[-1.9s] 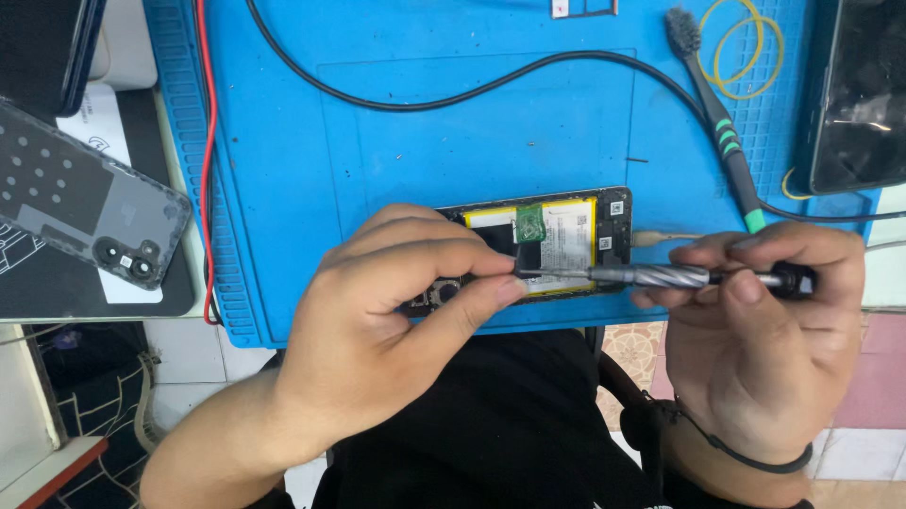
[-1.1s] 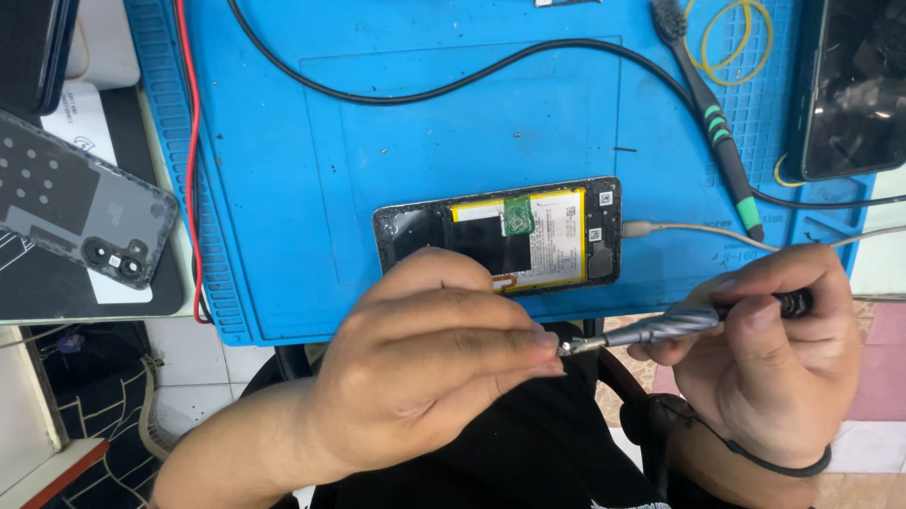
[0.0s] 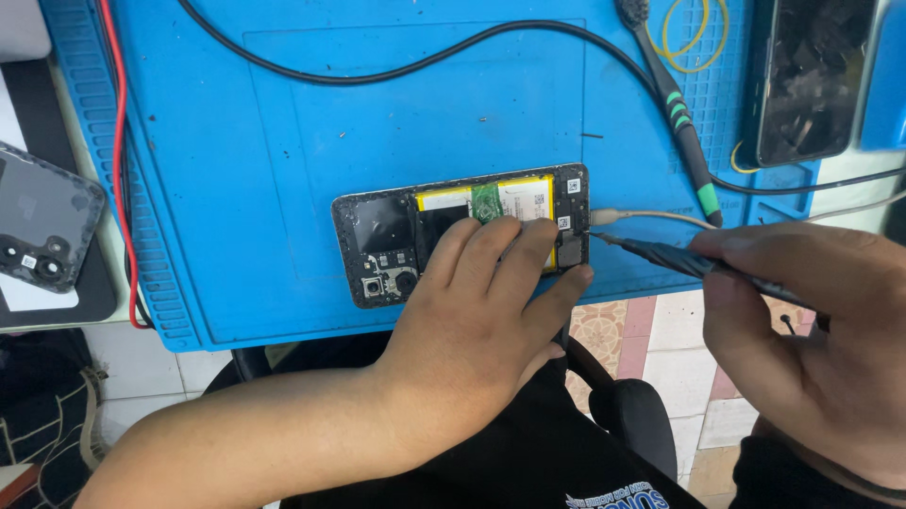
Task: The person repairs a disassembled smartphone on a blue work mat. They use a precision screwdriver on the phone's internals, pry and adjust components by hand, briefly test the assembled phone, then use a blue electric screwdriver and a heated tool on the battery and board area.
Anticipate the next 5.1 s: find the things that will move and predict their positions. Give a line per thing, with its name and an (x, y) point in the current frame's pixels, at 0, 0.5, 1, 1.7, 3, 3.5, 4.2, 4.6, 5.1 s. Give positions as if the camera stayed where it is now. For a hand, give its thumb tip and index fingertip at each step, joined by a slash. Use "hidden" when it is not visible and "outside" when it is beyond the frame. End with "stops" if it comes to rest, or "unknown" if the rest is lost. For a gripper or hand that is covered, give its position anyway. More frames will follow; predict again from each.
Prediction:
silver precision screwdriver: (704, 267) (682, 249) (659, 245) (699, 256) (687, 287) (674, 305) (657, 299) (613, 294) (602, 285)
left hand: (551, 367)/(584, 274) (557, 361)/(583, 266) (537, 316)/(574, 273) (542, 301)/(597, 256) (575, 304)/(568, 272) (578, 348)/(574, 305) (546, 279)/(556, 152) (544, 279)/(563, 156) (559, 277)/(571, 168)
right hand: (720, 284)/(715, 252) (683, 286)/(693, 259) (694, 318)/(701, 256) (700, 296)/(717, 240) (696, 300)/(733, 273) (705, 302)/(704, 280) (685, 335)/(677, 301) (640, 367)/(638, 301) (654, 350)/(660, 295)

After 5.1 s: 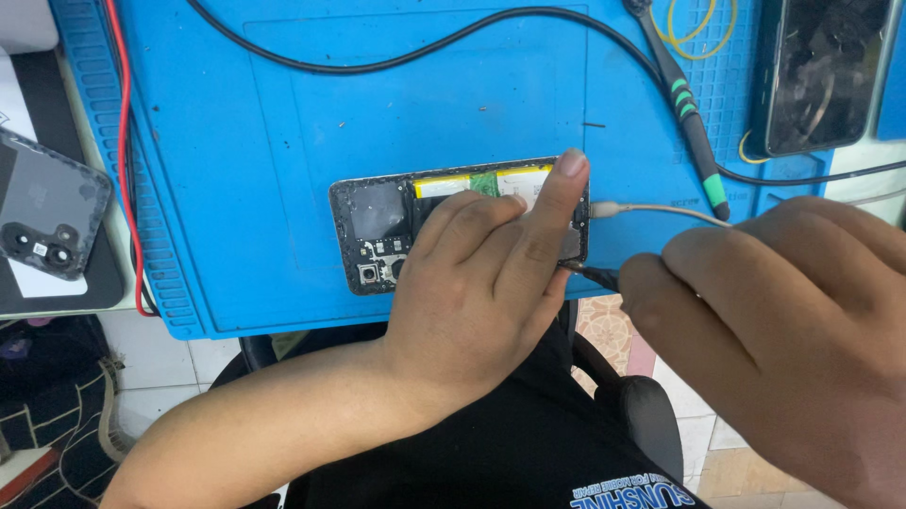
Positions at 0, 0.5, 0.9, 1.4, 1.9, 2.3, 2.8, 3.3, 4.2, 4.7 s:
silver precision screwdriver: (606, 279) (629, 287) (627, 294) (696, 274) (675, 261) (661, 279) (641, 253) (632, 227) (539, 226) (498, 201)
left hand: (562, 270)/(571, 158) (562, 268)/(571, 170) (559, 276)/(575, 169) (570, 312)/(570, 173) (552, 292)/(553, 258) (527, 315)/(509, 294) (472, 314)/(452, 287) (453, 305)/(442, 276) (430, 309)/(355, 140) (452, 273)/(326, 110)
right hand: (658, 345)/(665, 289) (652, 345)/(678, 299) (636, 353)/(655, 295) (702, 320)/(712, 263) (689, 285)/(726, 238) (670, 297)/(716, 256) (664, 263)/(696, 210) (664, 226)/(657, 195) (590, 264)/(583, 228) (542, 238)/(552, 207)

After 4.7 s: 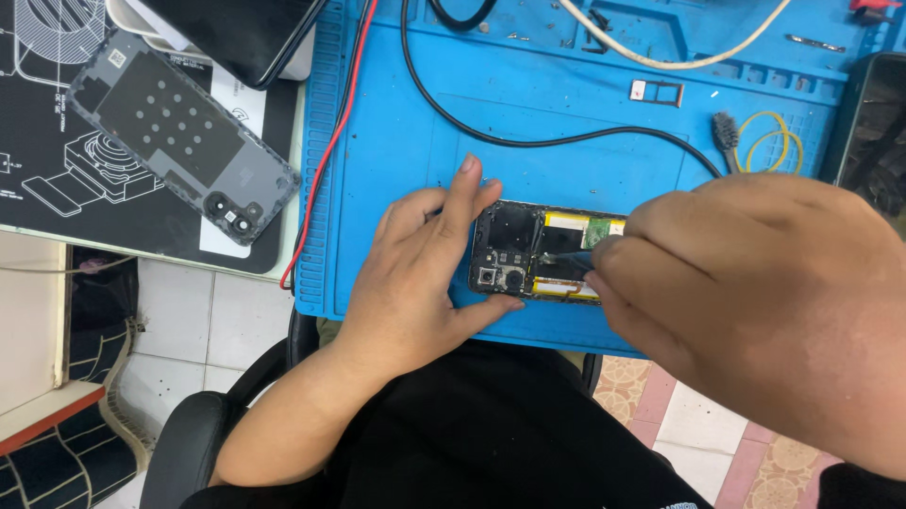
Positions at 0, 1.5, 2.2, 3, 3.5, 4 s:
silver precision screwdriver: (580, 260) (582, 235) (577, 246) (570, 258) (616, 212) hidden
left hand: (510, 311)/(466, 160) (518, 311)/(486, 170) (501, 311)/(478, 170) (504, 311)/(465, 159) stops
right hand: (611, 298)/(627, 275) (621, 288)/(586, 243) (586, 303)/(616, 271) (603, 306)/(638, 274) (636, 228)/(655, 211) (620, 245)/(589, 186)

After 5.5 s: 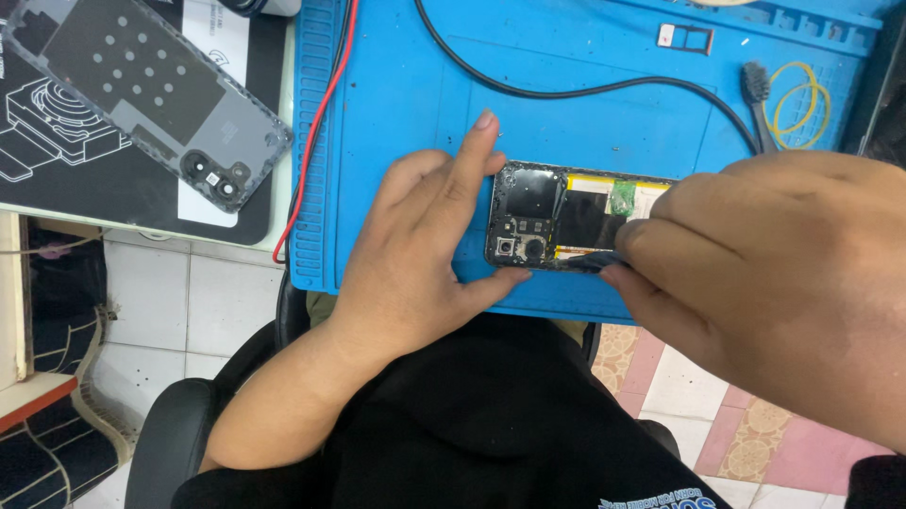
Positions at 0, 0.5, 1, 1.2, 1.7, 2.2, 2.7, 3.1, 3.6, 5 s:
silver precision screwdriver: (597, 260) (620, 277) hidden hidden hidden (579, 263) (564, 258) (561, 258) hidden hidden
right hand: (627, 295)/(658, 266) (636, 326)/(582, 256) (621, 312)/(622, 272) (617, 301)/(638, 271) (644, 312)/(614, 267) (631, 300)/(643, 269) (610, 290)/(639, 269) (604, 289)/(640, 273) (573, 340)/(594, 344) (622, 304)/(618, 290)

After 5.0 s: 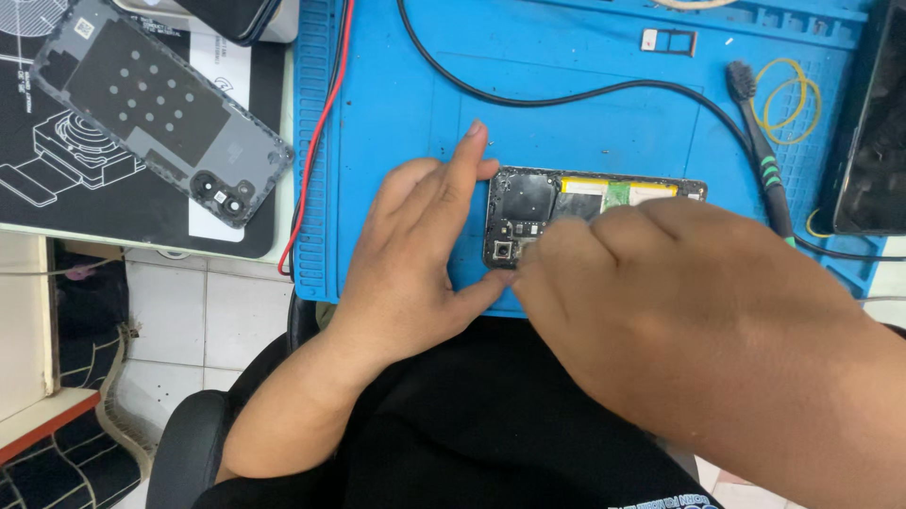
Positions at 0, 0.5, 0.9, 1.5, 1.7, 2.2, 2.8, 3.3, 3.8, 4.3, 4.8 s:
silver precision screwdriver: hidden (698, 123) (716, 130) (693, 206) (677, 213) (674, 219) (663, 194) (548, 187) (526, 192) (512, 173) (545, 142)
left hand: (507, 276)/(479, 126) (512, 287)/(470, 120) (492, 233)/(427, 117) (546, 277)/(483, 90) (554, 274)/(477, 78) (528, 258)/(417, 61) (513, 289)/(367, 89) (507, 283)/(418, 115) (511, 280)/(428, 116) (510, 281)/(425, 123) (507, 284)/(426, 124)
right hand: (620, 303)/(616, 289) (702, 161)/(727, 111) (728, 154)/(761, 113) (725, 200)/(725, 188) (703, 203)/(702, 196) (696, 219)/(707, 202) (663, 225)/(686, 168) (576, 207)/(618, 183) (558, 221)/(598, 181) (550, 237)/(524, 186) (555, 248)/(548, 199)

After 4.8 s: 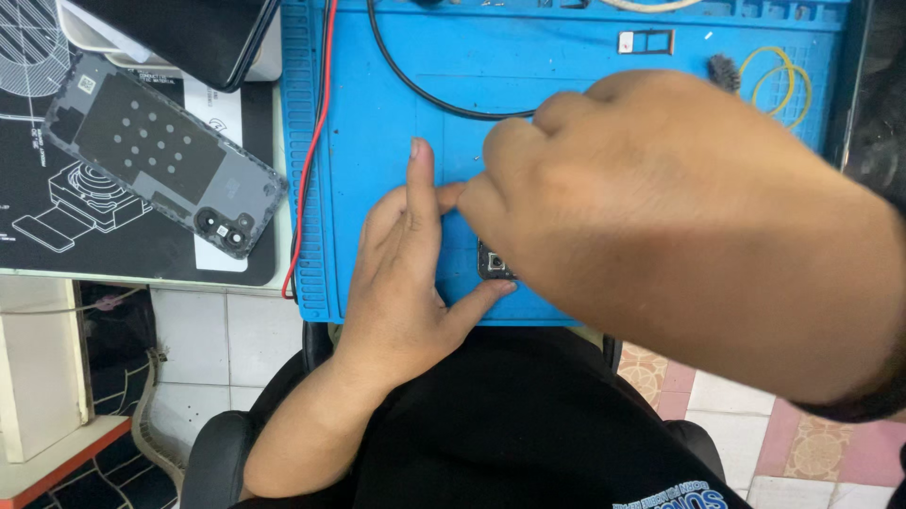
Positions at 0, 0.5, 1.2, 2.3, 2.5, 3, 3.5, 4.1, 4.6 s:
silver precision screwdriver: (531, 152) (561, 119) (639, 211) (605, 270) (594, 273) (641, 229) (544, 231) hidden hidden
left hand: (510, 291)/(414, 143) (470, 246)/(353, 136) (500, 275)/(368, 114) (510, 300)/(302, 155) (514, 299)/(302, 151) (522, 305)/(430, 129) (529, 289)/(427, 129) (536, 285)/(438, 129) (530, 265)/(434, 139)
right hand: (550, 255)/(539, 207) (576, 143)/(595, 98) (667, 220)/(673, 188) (662, 261)/(644, 258) (658, 263)/(628, 265) (674, 246)/(689, 204) (579, 256)/(602, 239) (578, 283)/(588, 256) (560, 273)/(528, 238)

